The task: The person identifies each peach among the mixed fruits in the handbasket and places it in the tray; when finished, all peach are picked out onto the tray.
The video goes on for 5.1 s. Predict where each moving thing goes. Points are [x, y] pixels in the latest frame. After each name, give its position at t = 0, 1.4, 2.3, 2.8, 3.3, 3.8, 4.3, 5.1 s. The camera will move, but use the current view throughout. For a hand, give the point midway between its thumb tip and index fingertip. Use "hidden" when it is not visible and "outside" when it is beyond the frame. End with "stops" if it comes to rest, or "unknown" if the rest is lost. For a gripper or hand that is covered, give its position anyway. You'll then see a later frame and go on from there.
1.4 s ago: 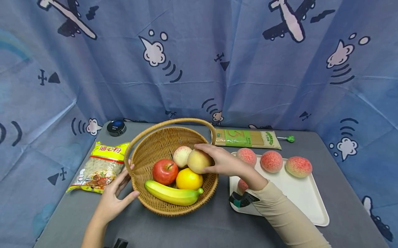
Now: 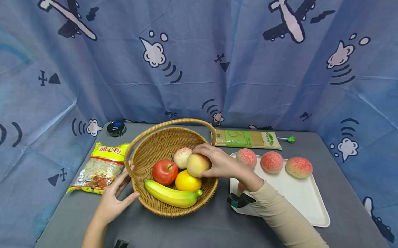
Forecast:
smooth yellow peach with red blush: [198, 165] [235, 161] [282, 179] [284, 185] [280, 189] [281, 191] stops
right hand: [202, 164] [243, 162] [287, 178] [287, 184] [282, 188] [284, 188] [285, 186] [252, 172]

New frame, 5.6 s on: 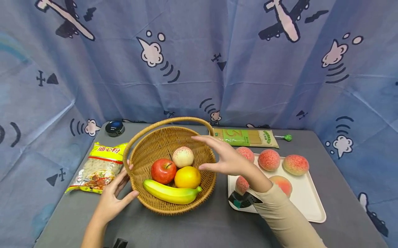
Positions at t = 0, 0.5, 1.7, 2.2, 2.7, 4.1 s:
right hand: [202, 153] [176, 143] [185, 157] [186, 158] [183, 152] [184, 156]

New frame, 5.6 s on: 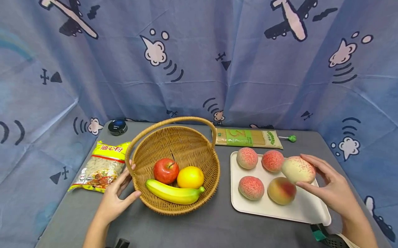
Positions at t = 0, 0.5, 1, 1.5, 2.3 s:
pale peach with red speckles: [298, 170] [312, 184] [314, 192] [312, 194] [314, 195]
right hand: [304, 169] [316, 179] [317, 188] [315, 188] [321, 191]

